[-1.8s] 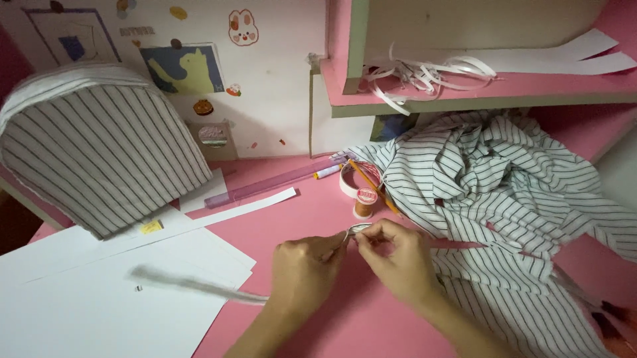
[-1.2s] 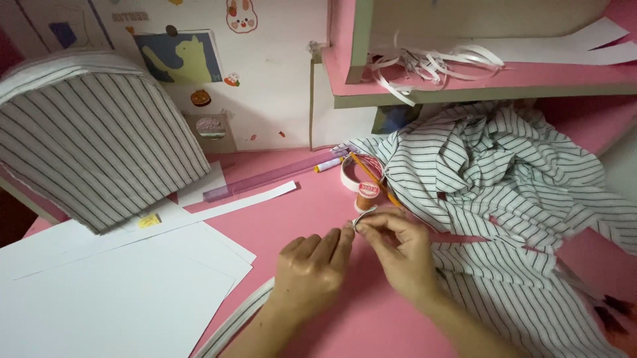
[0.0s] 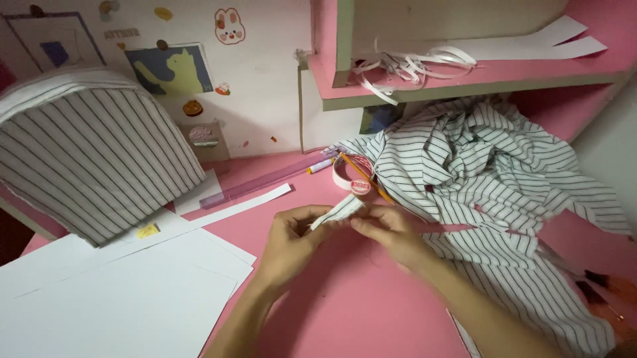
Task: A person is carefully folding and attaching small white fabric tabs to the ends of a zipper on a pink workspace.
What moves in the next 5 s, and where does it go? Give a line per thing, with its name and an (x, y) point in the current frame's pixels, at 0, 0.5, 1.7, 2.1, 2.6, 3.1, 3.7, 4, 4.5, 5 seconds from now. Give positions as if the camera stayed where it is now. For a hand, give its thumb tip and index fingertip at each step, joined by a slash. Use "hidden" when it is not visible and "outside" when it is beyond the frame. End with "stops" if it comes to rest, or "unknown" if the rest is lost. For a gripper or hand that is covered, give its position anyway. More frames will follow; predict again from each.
long narrow striped fabric strip: (333, 215) (319, 205) (338, 225) (341, 222) (264, 183) (269, 174) (313, 188) (306, 186) (306, 209) (298, 215)
left hand: (342, 223)/(345, 212) (318, 213)/(321, 216) (335, 230)/(342, 229) (337, 219)/(345, 226) (256, 196)/(261, 198) (256, 188)/(264, 206) (304, 201)/(302, 195) (299, 193)/(297, 196) (323, 205)/(316, 200) (312, 208)/(306, 208)
right hand: (346, 218)/(343, 223) (411, 178)/(406, 179) (345, 230)/(343, 228) (363, 232)/(358, 234) (439, 165)/(432, 173) (419, 171)/(431, 156) (384, 186)/(378, 189) (419, 171)/(412, 165) (432, 160)/(424, 157) (433, 158)/(427, 162)

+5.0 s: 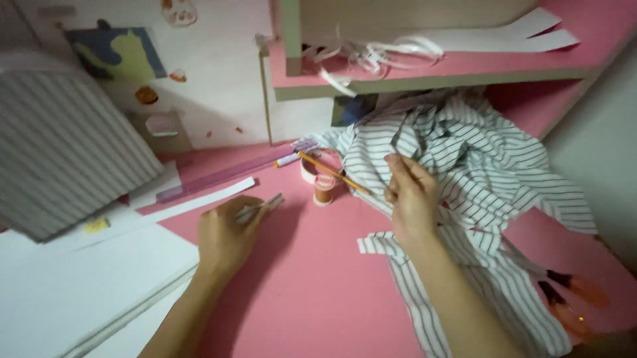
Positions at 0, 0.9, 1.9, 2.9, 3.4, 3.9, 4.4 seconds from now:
long narrow striped fabric strip: (251, 212) (185, 284) (185, 293) (182, 288) (181, 294) (182, 292) (184, 284)
sewing needle with thread: hidden (307, 225) hidden (294, 224) stops
left hand: (266, 205)/(260, 205) (291, 232)/(293, 230) (289, 228)/(292, 239) (280, 228)/(286, 224) (278, 230)/(285, 224) (279, 228)/(285, 223) (284, 226)/(293, 219)
right hand: (391, 154)/(386, 158) (305, 231)/(304, 223) (314, 215)/(325, 222) (301, 231)/(294, 225) stops

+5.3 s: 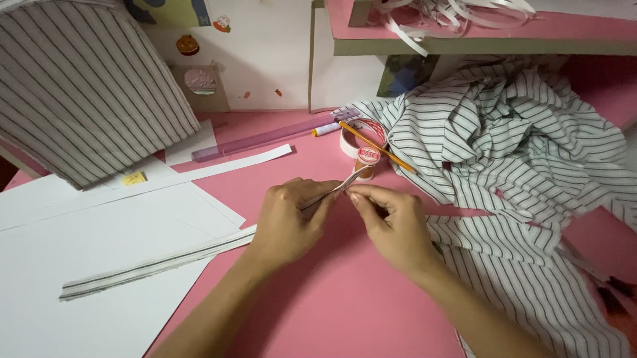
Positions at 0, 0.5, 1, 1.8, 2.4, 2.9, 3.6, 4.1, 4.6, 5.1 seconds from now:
long narrow striped fabric strip: (229, 242) (230, 239) (228, 239) (226, 235) (227, 234) (227, 237) (235, 240) (227, 228) (209, 215) (231, 233)
right hand: (355, 193)/(343, 190) (355, 195)/(345, 194) (354, 195)/(348, 189) (355, 196)/(348, 191) (357, 195)/(345, 193) (357, 193)/(348, 191) (358, 191)/(348, 199) (364, 192)/(359, 205) (354, 197)/(346, 194) (352, 190)/(348, 194)

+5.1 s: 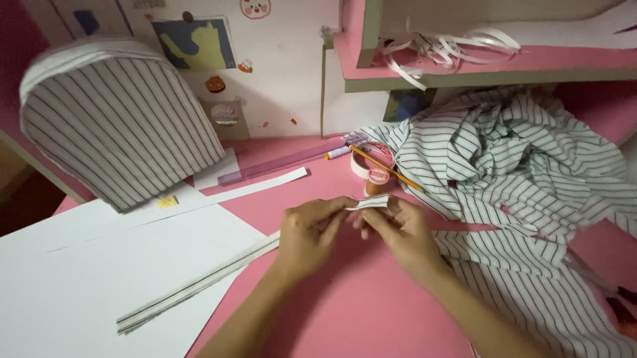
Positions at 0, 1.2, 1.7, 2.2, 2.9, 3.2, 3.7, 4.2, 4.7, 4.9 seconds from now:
long narrow striped fabric strip: (257, 252) (240, 274) (232, 284) (237, 288) (221, 300) (335, 222) (360, 217) (334, 205) (287, 227) (277, 237)
sewing needle with thread: hidden (364, 230) (359, 233) (366, 237) (364, 208) (363, 195) (385, 179) (405, 164) (371, 209) (377, 204)
left hand: (349, 213)/(356, 206) (357, 220)/(360, 217) (360, 220)/(361, 218) (363, 228)/(365, 226) (360, 218)/(361, 229) (346, 209)/(351, 208) (353, 212)/(362, 220) (338, 199)/(342, 201) (294, 164)/(296, 171) (269, 162)/(273, 165)
right hand: (363, 210)/(359, 214) (372, 211)/(368, 203) (378, 196)/(387, 194) (380, 193)/(381, 204) (376, 192)/(369, 198) (374, 194)/(370, 194) (382, 201)/(384, 198) (411, 169)/(407, 167) (372, 212)/(371, 208) (377, 205)/(379, 203)

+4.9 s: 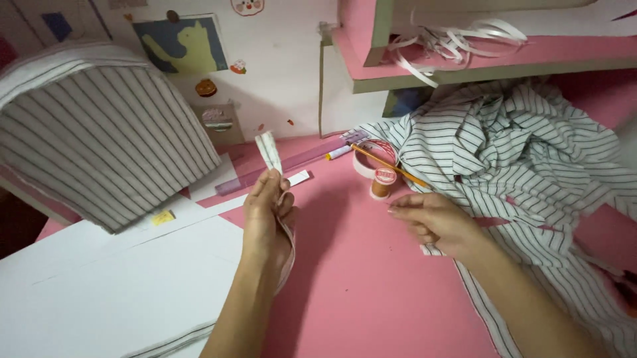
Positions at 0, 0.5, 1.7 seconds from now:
long narrow striped fabric strip: (291, 254) (246, 321) (298, 277)
sewing needle with thread: (388, 209) (404, 180) (441, 164)
left hand: (276, 174)/(280, 177) (368, 214)/(370, 212) (315, 183)/(318, 186)
right hand: (389, 210)/(390, 208) (409, 191)/(404, 184) (446, 166)/(447, 166)

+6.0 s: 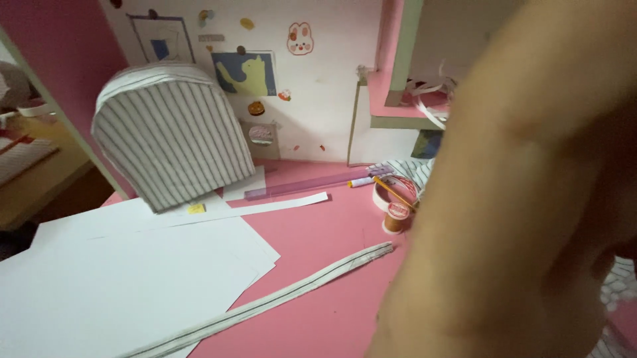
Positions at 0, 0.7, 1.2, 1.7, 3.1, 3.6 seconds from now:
long narrow striped fabric strip: (261, 305) (261, 305) (363, 260) (354, 243) (240, 211) (240, 218)
spool of orange-brown thread: (395, 219) (395, 219) (395, 219) (395, 219) (402, 246) (396, 296)
sewing needle with thread: hidden hidden (422, 203) (430, 218) hidden hidden
right hand: (425, 235)/(424, 228) (429, 203)/(429, 195) (431, 213)/(422, 202) (448, 208)/(446, 208) (578, 228)/(578, 219) (539, 200)/(539, 198)

